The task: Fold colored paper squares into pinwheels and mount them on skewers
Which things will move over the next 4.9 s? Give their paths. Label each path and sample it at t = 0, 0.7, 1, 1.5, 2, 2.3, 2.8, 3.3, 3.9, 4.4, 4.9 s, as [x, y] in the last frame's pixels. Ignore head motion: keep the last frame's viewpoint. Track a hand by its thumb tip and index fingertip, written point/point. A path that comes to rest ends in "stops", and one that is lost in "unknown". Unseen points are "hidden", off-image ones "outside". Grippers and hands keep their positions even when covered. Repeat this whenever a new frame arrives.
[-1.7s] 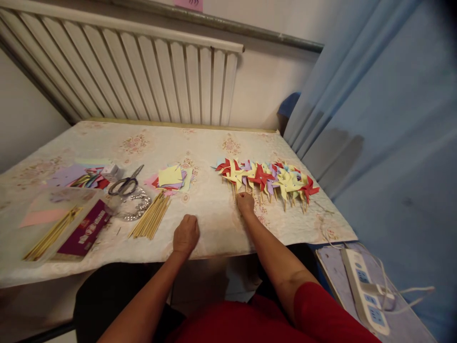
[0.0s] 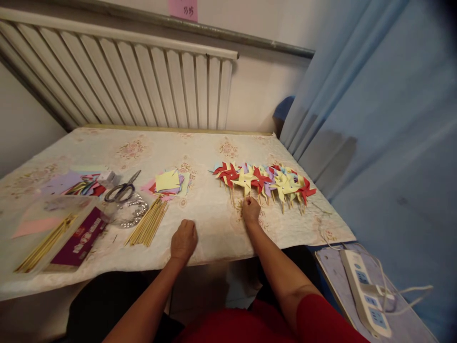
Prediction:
yellow paper square with slits: [167, 180] [167, 180] [167, 180] [167, 180] [167, 180] [167, 180] [167, 180] [167, 180] [167, 183] [171, 176] [173, 193]
left hand: [193, 226]/[194, 229] [193, 226]/[194, 229] [193, 226]/[194, 229] [192, 228]/[194, 231] [191, 227]/[194, 229] [187, 220]/[190, 223] [187, 218]/[189, 221] [187, 219]/[188, 222] [191, 217]/[191, 219] [187, 216]/[186, 218] [160, 197]/[173, 195]
right hand: [247, 201]/[244, 202] [247, 199]/[245, 200] [250, 203]/[247, 201] [247, 214]/[244, 212] [229, 223]/[227, 221] [227, 223]/[226, 221] [218, 217]/[219, 215] [187, 193]/[187, 193] [164, 193]/[162, 189] [170, 175]/[170, 178] [177, 201]/[177, 201]

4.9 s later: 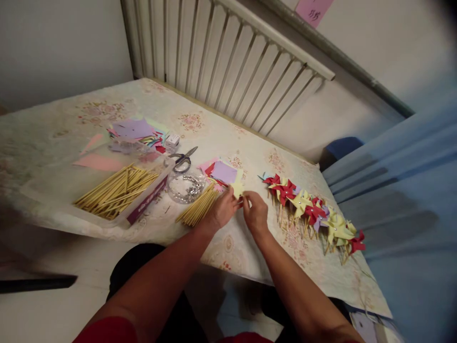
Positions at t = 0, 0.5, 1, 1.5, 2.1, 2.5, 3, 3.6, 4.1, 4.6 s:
yellow paper square with slits: [238, 185] [243, 200] [244, 207] [247, 212] [246, 217] [247, 221] stops
left hand: [234, 185]/[241, 188] [244, 201]/[244, 196] [247, 207]/[247, 202] [248, 211]/[249, 207] [242, 204]/[237, 208] [239, 203]/[238, 210] [240, 207]/[237, 211] [240, 207]/[238, 213] stops
right hand: [246, 196]/[242, 195] [262, 208]/[261, 208] [250, 212]/[251, 216] [251, 212]/[249, 212] [250, 215]/[249, 214] [250, 216]/[250, 215] stops

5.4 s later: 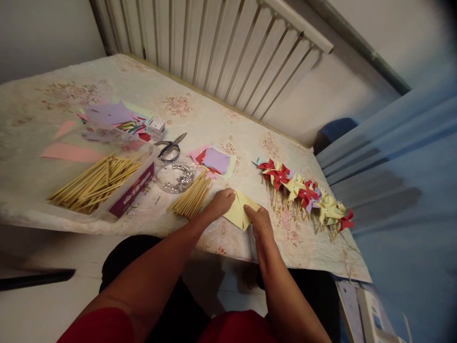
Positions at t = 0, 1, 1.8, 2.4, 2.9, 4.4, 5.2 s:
yellow paper square with slits: [241, 209] [245, 203] [252, 198] stops
left hand: [234, 195]/[232, 201] [239, 203]/[244, 203] [244, 199]/[241, 203] [239, 210]/[240, 206] [241, 207]/[242, 205] [238, 210]/[237, 208] [244, 205]/[239, 206]
right hand: [244, 205]/[244, 205] [249, 199]/[251, 198] [252, 201]/[252, 199] stops

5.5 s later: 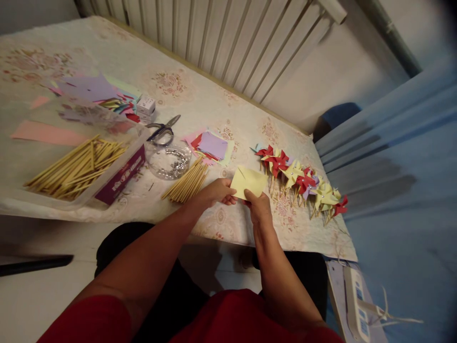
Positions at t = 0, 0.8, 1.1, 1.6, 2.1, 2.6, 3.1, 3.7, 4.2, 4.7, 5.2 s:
yellow paper square with slits: [248, 183] [242, 175] [243, 176] [248, 185] [255, 189] [254, 190] [248, 190] stops
left hand: [237, 194]/[238, 192] [231, 189]/[235, 185] [232, 189]/[235, 185] [237, 196]/[240, 194] [239, 189]/[244, 178] [237, 192]/[244, 190] [243, 190]/[242, 193] [242, 191]/[238, 190] [242, 189]/[238, 190] [241, 189]/[238, 189] [243, 185]/[241, 181]
right hand: [245, 189]/[246, 189] [270, 182]/[258, 188] [255, 185]/[253, 191] [255, 189]/[251, 187] [257, 190]/[258, 187] [254, 191]/[255, 188] [248, 193]/[248, 188] [245, 194]/[244, 188] stops

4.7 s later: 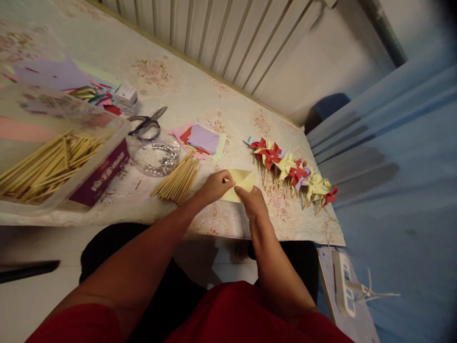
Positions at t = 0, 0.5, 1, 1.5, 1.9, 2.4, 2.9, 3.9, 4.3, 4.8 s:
left hand: [234, 183]/[231, 184] [236, 180]/[234, 175] [236, 187]/[238, 182] [233, 184]/[236, 178] [233, 182]/[235, 176] [231, 183]/[235, 176] [232, 185]/[237, 179] stops
right hand: [235, 187]/[236, 182] [238, 186]/[238, 180] [234, 187]/[235, 182] [247, 190]/[248, 185] [251, 192]/[245, 189] [244, 194]/[240, 192] [238, 194]/[235, 190] [236, 188]/[237, 193] stops

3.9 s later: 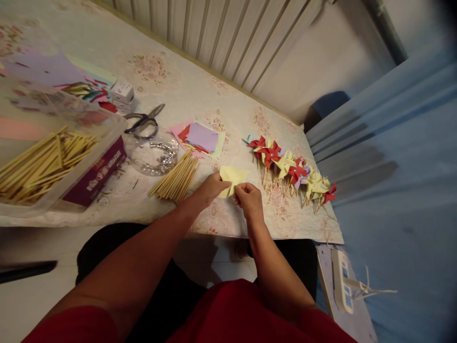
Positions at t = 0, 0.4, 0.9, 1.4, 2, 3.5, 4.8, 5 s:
yellow paper square with slits: [232, 180] [232, 180] [232, 180] [232, 180] [237, 195] [233, 183] stops
left hand: [234, 186]/[238, 180] [232, 186]/[237, 180] [233, 186]/[236, 180] [234, 186]/[237, 180] [232, 198]/[239, 195] [234, 185]/[236, 181] stops
right hand: [236, 187]/[237, 192] [236, 187]/[236, 192] [236, 187]/[236, 192] [235, 186]/[236, 192] [243, 189]/[243, 188] [233, 183]/[233, 180] [241, 196]/[235, 193] [237, 195]/[234, 192]

